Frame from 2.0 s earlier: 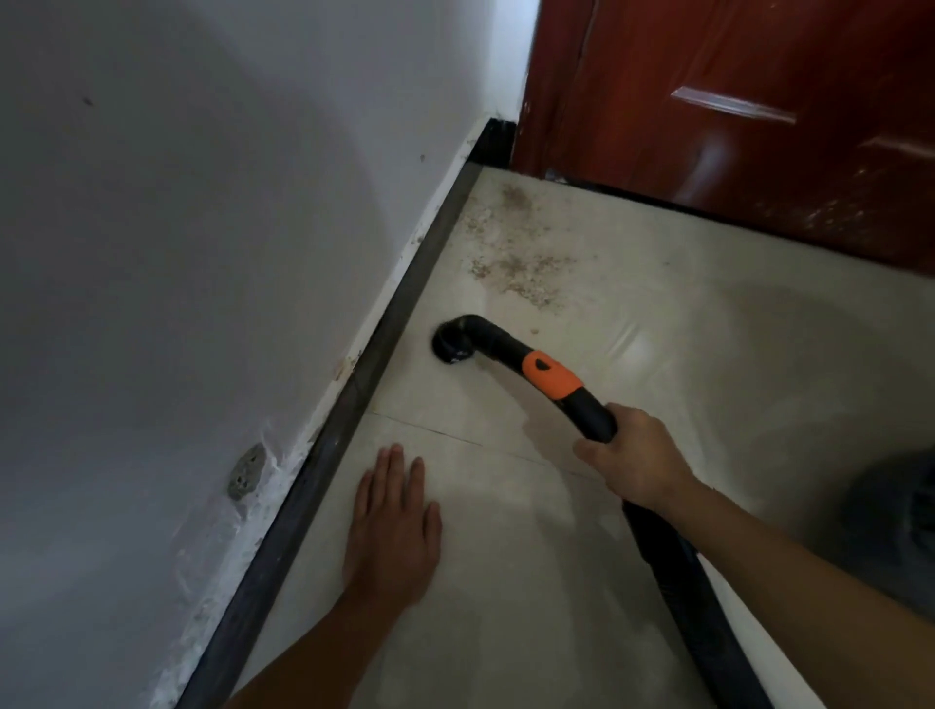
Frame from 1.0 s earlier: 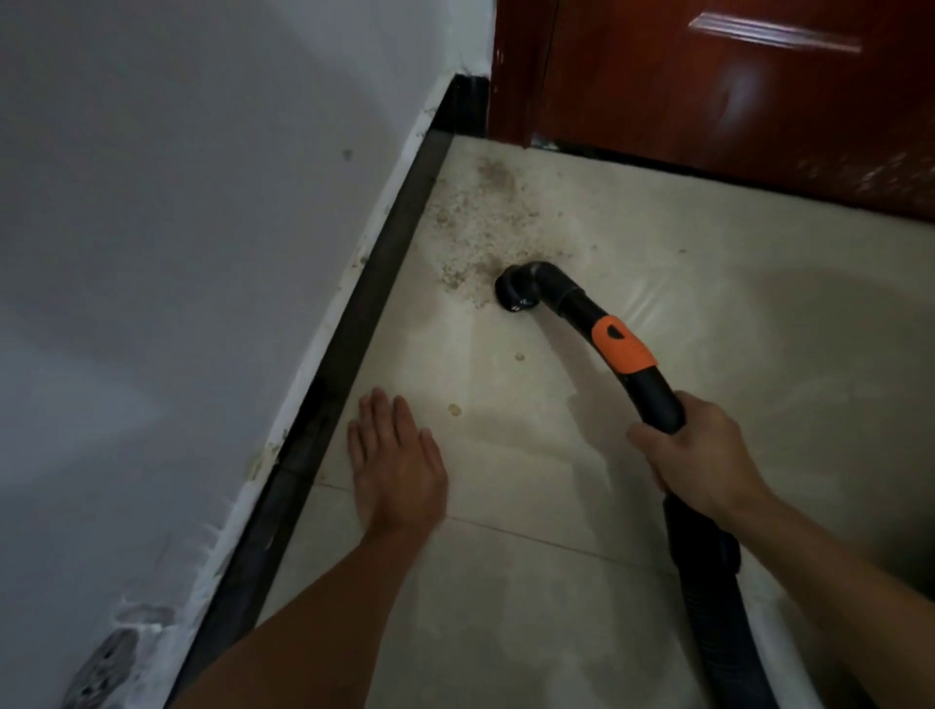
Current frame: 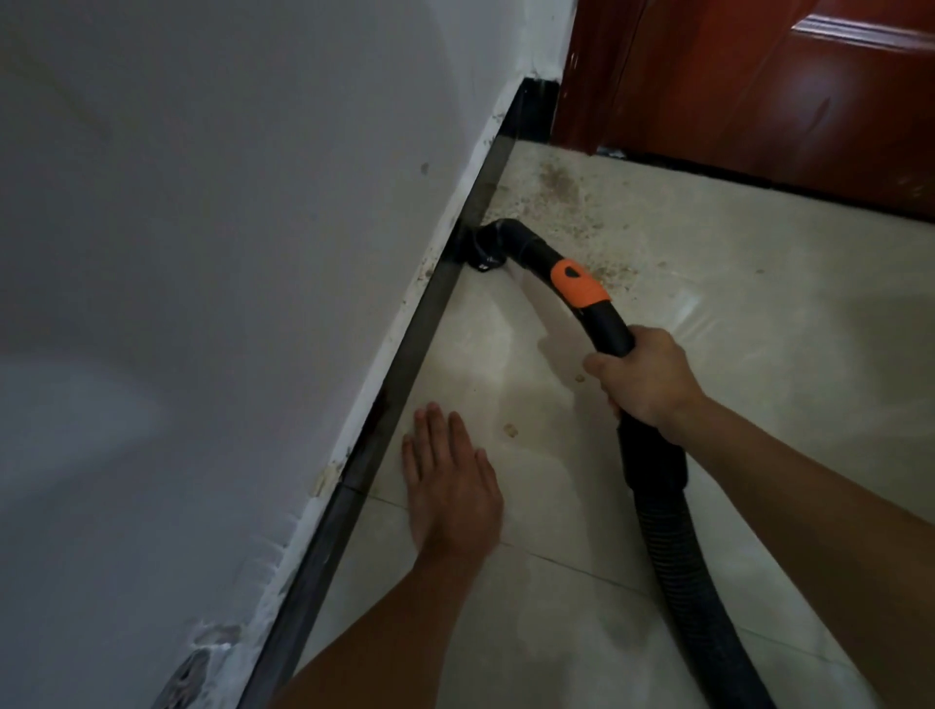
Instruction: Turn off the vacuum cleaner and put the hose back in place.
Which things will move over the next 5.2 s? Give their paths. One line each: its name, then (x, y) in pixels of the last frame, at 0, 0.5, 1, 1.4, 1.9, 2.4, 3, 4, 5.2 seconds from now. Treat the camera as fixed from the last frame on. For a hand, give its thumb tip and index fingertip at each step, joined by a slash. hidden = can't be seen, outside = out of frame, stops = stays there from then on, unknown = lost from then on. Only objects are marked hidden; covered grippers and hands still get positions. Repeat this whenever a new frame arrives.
black vacuum hose with orange-trimmed handle and brush nozzle: (643, 446) (793, 466) (927, 511) (822, 451) (762, 412) (723, 363) (667, 307) (751, 385) (694, 350)
left hand: (476, 452)/(449, 421) (476, 455)/(447, 424) (476, 455)/(445, 422) (491, 398)/(466, 373) (494, 379)/(466, 357) stops
right hand: (586, 361)/(598, 356) (764, 501)/(785, 503) (880, 424)/(895, 430) (787, 474)/(798, 482) (737, 445)/(756, 443) (699, 394)/(715, 389) (643, 331)/(656, 324) (710, 308)/(722, 311) (641, 284)/(649, 283)

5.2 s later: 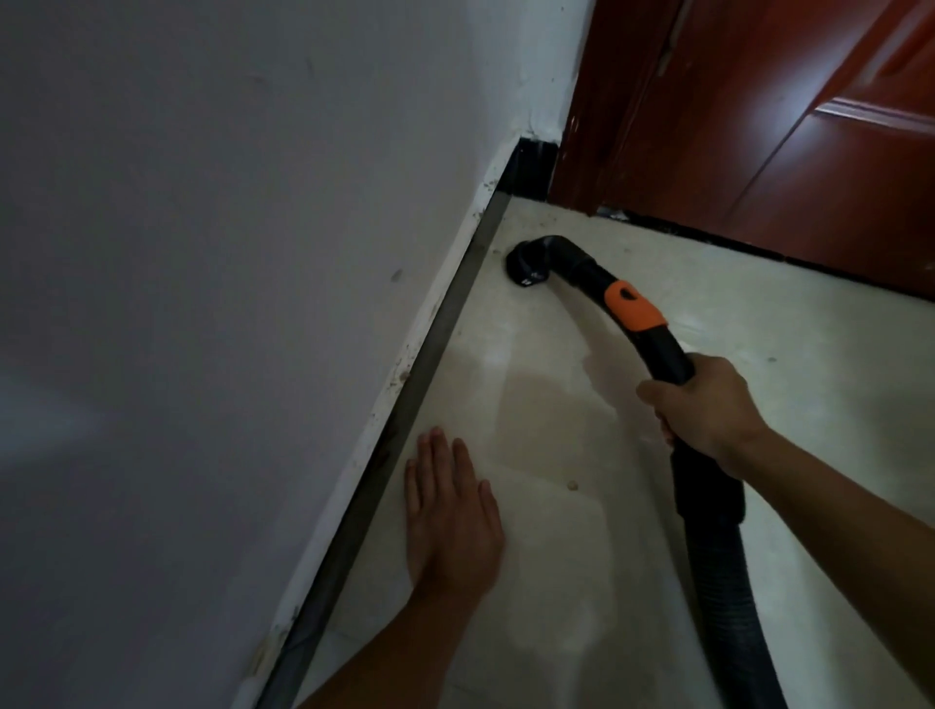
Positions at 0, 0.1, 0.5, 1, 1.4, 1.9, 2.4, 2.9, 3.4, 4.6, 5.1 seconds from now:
black vacuum hose with orange-trimmed handle and brush nozzle: (703, 475) (691, 459) (662, 417) (741, 461) (685, 429) (741, 445) (901, 651) outside (840, 563) outside outside
left hand: (481, 481)/(453, 448) (481, 482)/(453, 448) (482, 485)/(454, 451) (480, 482)/(452, 448) (480, 485)/(454, 451) (480, 484)/(453, 450) (481, 485)/(451, 450) (480, 489)/(450, 450) (441, 570)/(420, 524) (443, 651)/(427, 596) outside
right hand: (644, 389)/(654, 388) (637, 368)/(648, 369) (604, 332)/(619, 328) (693, 368)/(707, 372) (642, 335)/(661, 335) (671, 336)/(699, 325) (835, 519)/(852, 529) (892, 609)/(910, 624) (809, 453)/(821, 458) outside outside

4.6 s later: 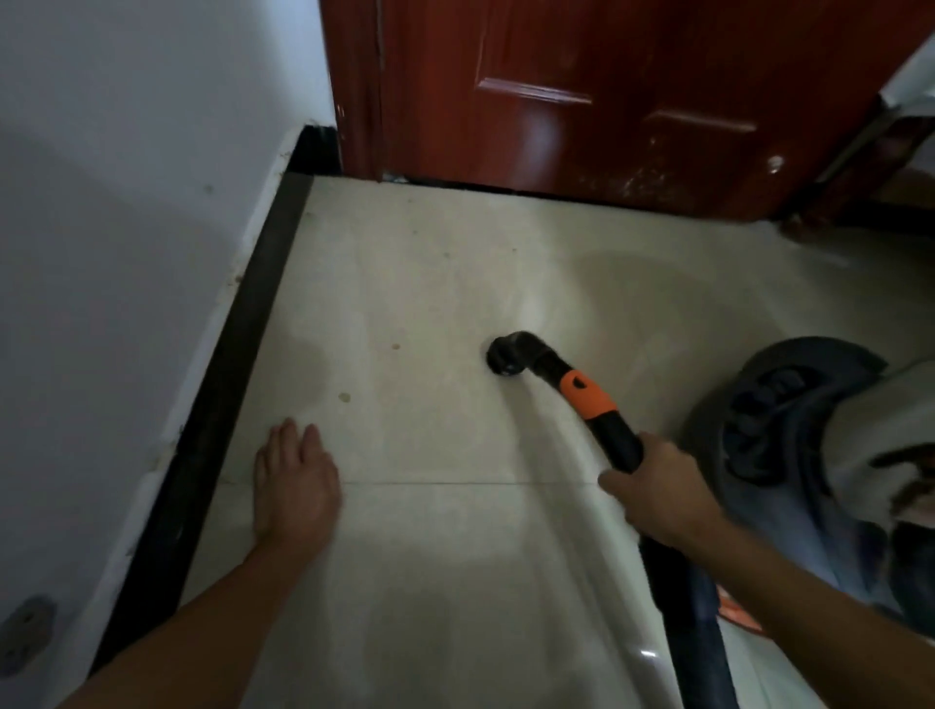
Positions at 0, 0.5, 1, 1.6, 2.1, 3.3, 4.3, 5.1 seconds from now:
black vacuum hose with orange-trimmed handle and brush nozzle: (621, 443) (590, 591) (536, 578) (633, 597) hidden hidden hidden hidden
left hand: (319, 464)/(303, 447) (268, 695)/(262, 664) outside (451, 477)/(477, 524) outside unknown
right hand: (603, 477)/(620, 465) (516, 508)/(530, 490) (532, 629)/(541, 616) (647, 656)/(659, 622) unknown

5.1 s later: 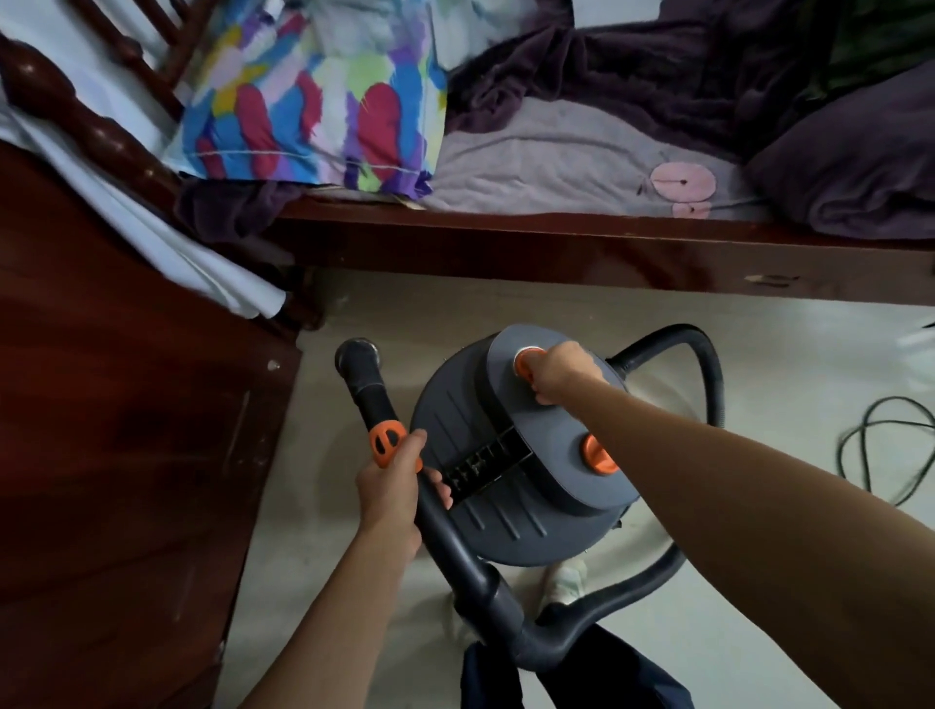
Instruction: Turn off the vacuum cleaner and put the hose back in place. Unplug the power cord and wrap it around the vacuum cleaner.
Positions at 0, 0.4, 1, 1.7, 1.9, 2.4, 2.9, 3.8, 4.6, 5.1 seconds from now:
black vacuum hose with orange-trimmed handle and brush nozzle: (489, 607) (462, 587) (305, 564) (313, 515) (334, 513) (389, 535) (420, 529) (461, 499) outside hidden
left hand: (432, 436)/(424, 450) (414, 405)/(404, 427) (326, 298)/(317, 335) (349, 380)/(342, 389) (363, 360)/(360, 365) (400, 428)/(387, 418) (402, 439)/(396, 439) (429, 448)/(417, 452) outside outside
right hand: (536, 377)/(547, 379) (543, 441)/(564, 471) (387, 591)/(392, 640) (440, 594)/(438, 569) (358, 633)/(407, 541) (391, 579)/(426, 566) (409, 540)/(434, 549) (457, 508)/(494, 519) outside unknown

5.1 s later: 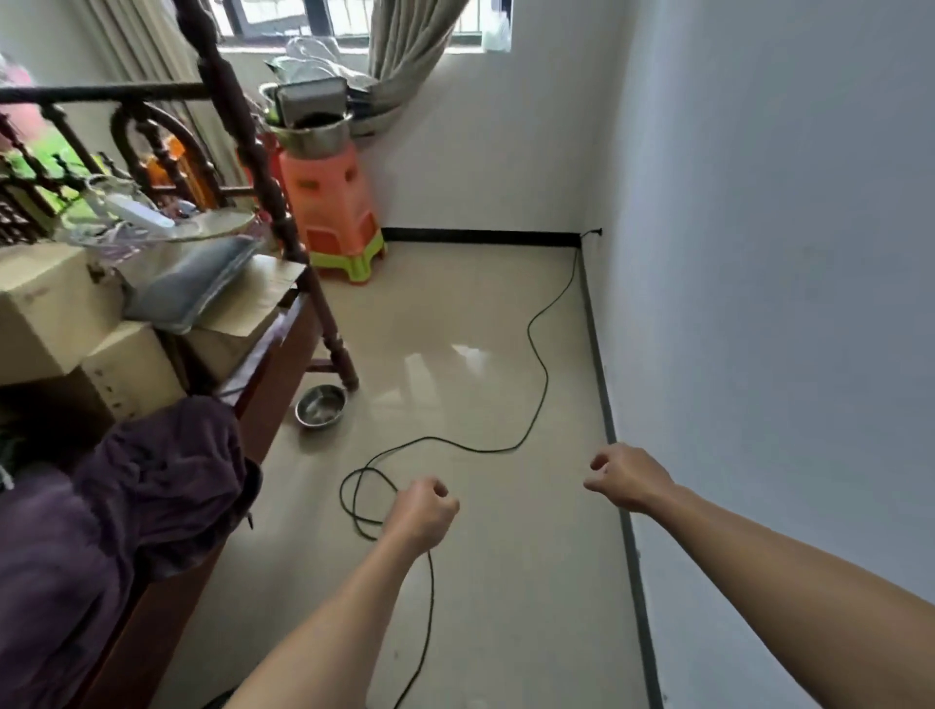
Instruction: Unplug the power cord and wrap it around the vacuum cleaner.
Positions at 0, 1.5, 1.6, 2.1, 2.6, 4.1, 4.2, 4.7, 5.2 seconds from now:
black power cord with plug: (427, 440) (427, 440) (427, 440) (427, 440) (427, 440) (555, 147) (552, 128) (530, 104) (554, 107)
left hand: (453, 501)/(447, 501) (492, 138)/(490, 146) (499, 134)/(497, 140) (520, 131)/(519, 135) (542, 174)/(542, 176) (553, 137)/(561, 139) (548, 124)/(559, 126) (539, 91)/(543, 93) (602, 39)/(589, 39)
right hand: (584, 480)/(592, 468) (550, 163)/(559, 169) (554, 162)/(562, 168) (561, 184)/(565, 188) (577, 212)/(573, 211) (554, 149)/(549, 147) (551, 130)/(546, 131) (550, 107)/(541, 107) (498, 190)/(486, 184)

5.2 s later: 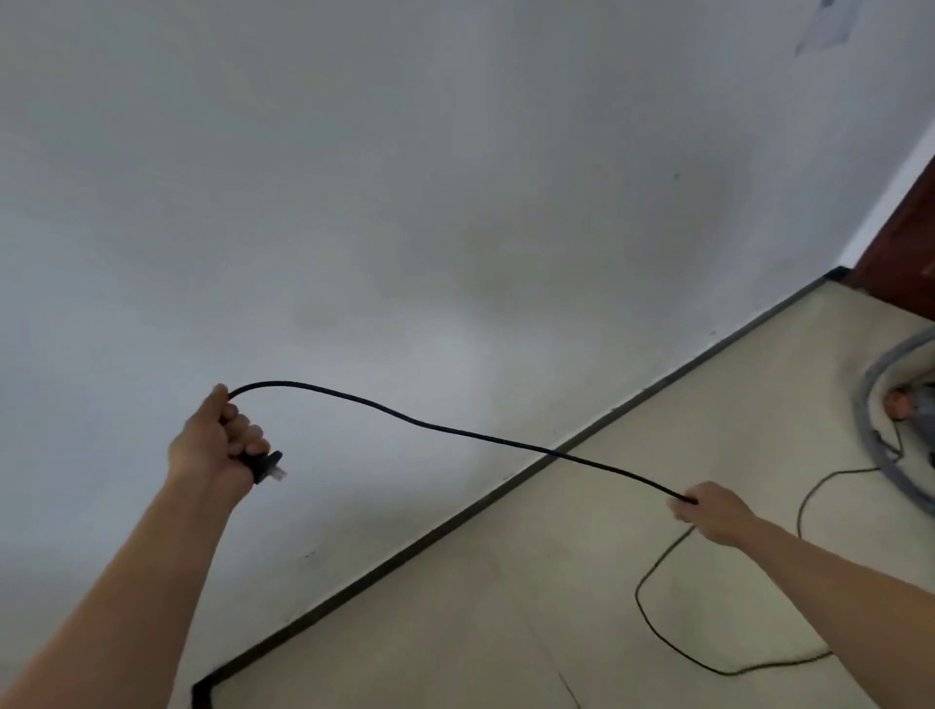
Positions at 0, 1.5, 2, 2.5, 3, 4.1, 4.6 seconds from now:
black power cord with plug: (489, 439) (795, 343) (798, 377) (816, 336) (860, 305) outside outside
left hand: (234, 389)/(229, 419) (690, 211)/(681, 229) (799, 214)/(804, 217) (861, 108)/(851, 113) outside outside outside
right hand: (670, 503)/(688, 525) (855, 320)/(858, 337) (862, 200)/(859, 205) outside outside outside outside

